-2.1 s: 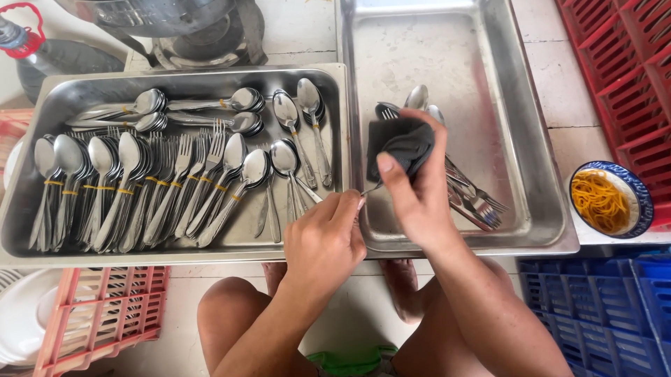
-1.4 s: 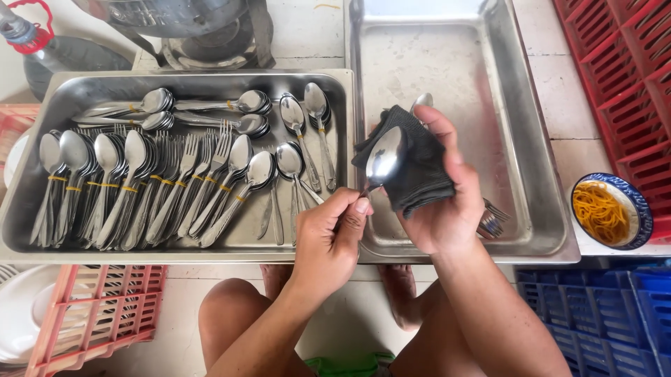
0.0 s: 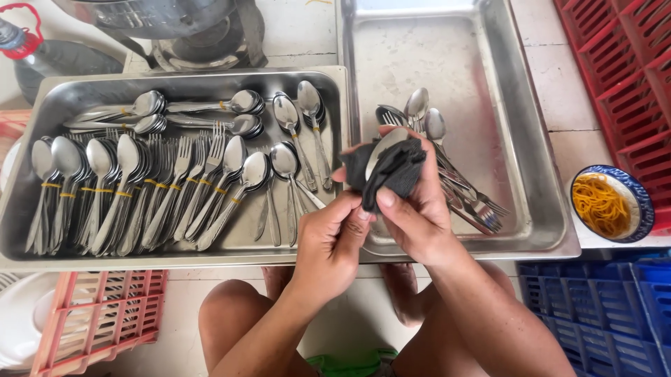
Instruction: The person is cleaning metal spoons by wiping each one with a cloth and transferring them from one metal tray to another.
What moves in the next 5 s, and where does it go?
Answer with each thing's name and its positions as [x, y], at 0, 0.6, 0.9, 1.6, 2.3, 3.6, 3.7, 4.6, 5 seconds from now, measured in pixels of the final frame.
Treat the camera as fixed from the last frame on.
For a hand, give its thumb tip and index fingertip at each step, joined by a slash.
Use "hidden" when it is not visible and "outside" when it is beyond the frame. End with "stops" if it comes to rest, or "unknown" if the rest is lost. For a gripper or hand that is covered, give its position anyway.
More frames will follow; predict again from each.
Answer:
dark grey cloth: [392, 168] [404, 154] [406, 153] [377, 173] [351, 195] [409, 163] [412, 163] [405, 146] [405, 157]
oval metal spoon: [370, 175] [373, 200] [375, 195] [380, 142] [329, 164] [346, 191] [348, 192] [370, 187] [366, 190]
left hand: [364, 202]/[378, 221] [363, 207]/[373, 226] [362, 201]/[370, 221] [359, 206]/[362, 224] [328, 188]/[334, 177] [340, 199]/[354, 207] [341, 199]/[354, 207] [358, 201]/[365, 202] [345, 197]/[354, 208]
right hand: [381, 195]/[388, 128] [385, 168]/[407, 128] [376, 168]/[396, 135] [355, 178]/[339, 175] [329, 208]/[327, 212] [415, 159]/[407, 148] [412, 156]/[406, 143] [398, 171]/[409, 106] [376, 184]/[401, 132]

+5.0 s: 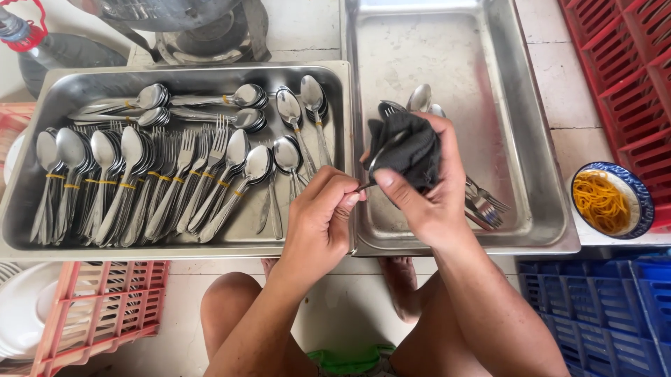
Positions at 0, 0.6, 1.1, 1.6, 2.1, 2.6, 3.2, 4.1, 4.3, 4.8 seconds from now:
dark grey cloth: [409, 149] [406, 179] [410, 170] [399, 185] [406, 187] [410, 163] [414, 163] [396, 151] [397, 156] [411, 158]
left hand: [348, 189]/[358, 200] [341, 185]/[355, 202] [345, 184]/[359, 200] [346, 184]/[362, 201] [362, 193]/[366, 217] [353, 190]/[360, 209] [345, 194]/[352, 211] [343, 190]/[350, 211] [343, 196]/[352, 214] [347, 196]/[352, 216]
right hand: [380, 175]/[405, 124] [389, 184]/[380, 145] [406, 161]/[382, 164] [372, 186]/[376, 171] [378, 192]/[386, 183] [376, 176]/[407, 149] [390, 168]/[400, 161] [415, 154]/[394, 134] [397, 153]/[389, 144] [393, 154]/[387, 159]

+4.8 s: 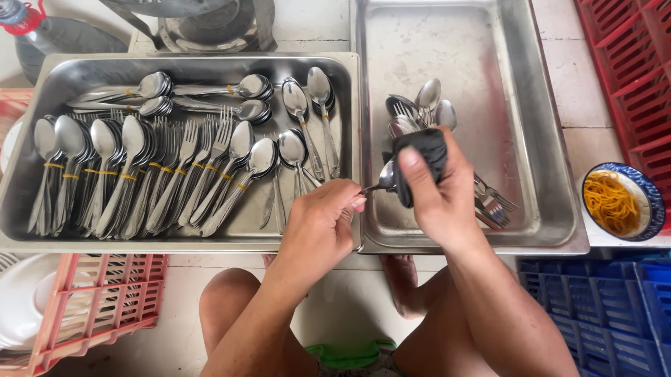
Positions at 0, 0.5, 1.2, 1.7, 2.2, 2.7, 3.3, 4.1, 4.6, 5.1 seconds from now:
dark grey cloth: [425, 154] [411, 152] [425, 153] [423, 155] [436, 155] [457, 148] [436, 164] [386, 197] [416, 164] [436, 140]
oval metal spoon: [377, 185] [372, 186] [379, 187] [379, 190] [396, 196] [385, 189] [386, 188] [353, 199] [375, 199] [380, 183]
left hand: [356, 192]/[360, 213] [355, 191]/[360, 210] [357, 196]/[360, 212] [361, 196]/[366, 212] [379, 203]/[379, 224] [353, 201]/[367, 216] [352, 197]/[366, 207] [312, 202]/[338, 207] [334, 201]/[352, 217] [372, 194]/[375, 229]
right hand: [406, 149]/[399, 154] [386, 160]/[411, 142] [411, 142]/[404, 155] [402, 153]/[401, 158] [446, 134]/[427, 151] [477, 182]/[457, 112] [426, 210]/[452, 131] [386, 189]/[374, 186] [406, 158]/[398, 168] [463, 147]/[428, 108]

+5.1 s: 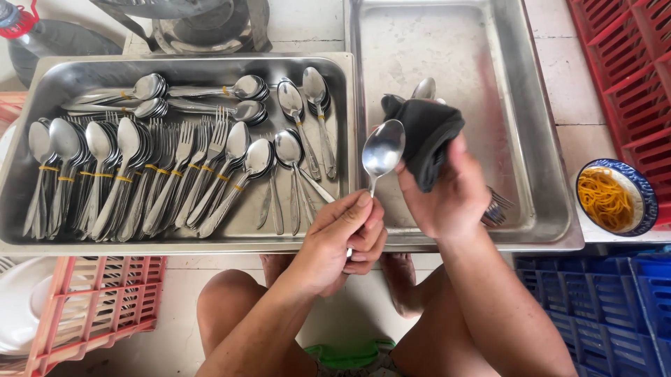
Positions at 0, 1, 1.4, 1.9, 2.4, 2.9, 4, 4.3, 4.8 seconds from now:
dark grey cloth: [428, 138] [424, 146] [401, 139] [404, 148] [473, 130] [473, 137] [562, 134] [556, 131] [542, 130]
oval metal spoon: [373, 182] [366, 182] [372, 187] [375, 193] [287, 158] [288, 168] [299, 175] [304, 181] [304, 181]
left hand: [366, 193]/[369, 227] [364, 197]/[354, 232] [369, 200]/[372, 235] [372, 209]/[375, 240] [283, 174]/[301, 180] [292, 179]/[282, 173] [296, 185]/[292, 183] [389, 186]/[395, 188] [446, 191]/[449, 193]
right hand: [455, 145]/[420, 107] [469, 172]/[411, 107] [375, 159]/[420, 93] [378, 156]/[399, 126] [460, 116]/[465, 111] [558, 115]/[475, 97] [583, 146]/[562, 96] [575, 143]/[558, 96] [567, 141]/[545, 104]

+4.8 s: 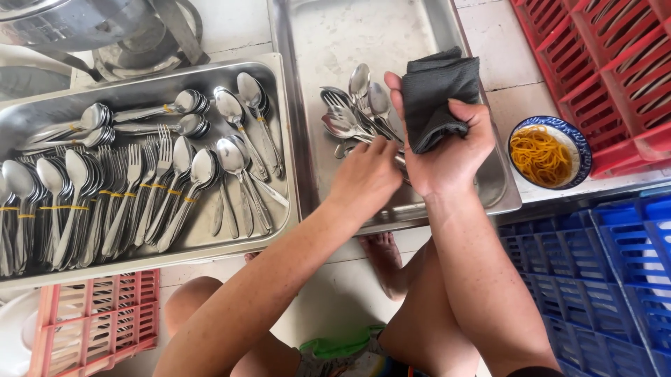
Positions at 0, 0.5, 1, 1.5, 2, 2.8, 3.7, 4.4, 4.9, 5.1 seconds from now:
dark grey cloth: [438, 97] [439, 98] [442, 100] [452, 96] [388, 97] [284, 109] [313, 125] [307, 127] [317, 125] [309, 127]
round metal soup spoon: [376, 163] [376, 163] [349, 152] [317, 140] [279, 126] [289, 163] [302, 170] stops
left hand: [386, 171]/[389, 173] [428, 186]/[423, 183] [436, 184]/[427, 187] [380, 193]/[384, 188] [242, 149]/[221, 141] [287, 191]/[288, 160] [288, 183]/[305, 200] [282, 186]/[300, 203] stops
right hand: [459, 104]/[438, 72] [456, 101]/[432, 74] [459, 101]/[440, 78] [475, 97]/[442, 76] [394, 114]/[402, 89] [334, 103]/[314, 114] [306, 121]/[310, 105] [289, 131]/[303, 103] [309, 114]/[314, 110] [288, 134]/[309, 103]

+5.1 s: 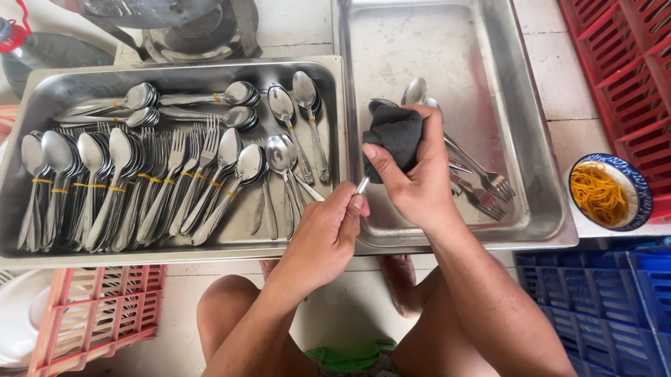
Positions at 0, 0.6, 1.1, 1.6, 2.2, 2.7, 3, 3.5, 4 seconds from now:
left hand: [357, 197]/[368, 216] [359, 200]/[370, 217] [359, 199]/[368, 218] [358, 204]/[368, 222] [359, 196]/[369, 202] [361, 196]/[369, 211] [362, 197]/[372, 212] [361, 203]/[371, 220] [361, 201]/[371, 220]
right hand: [369, 143]/[397, 114] [406, 123]/[402, 127] [386, 135]/[404, 118] [387, 136]/[401, 121] [364, 166]/[400, 99] [372, 151]/[405, 108] [373, 148]/[402, 111] [382, 136]/[397, 115] [369, 162]/[390, 118]

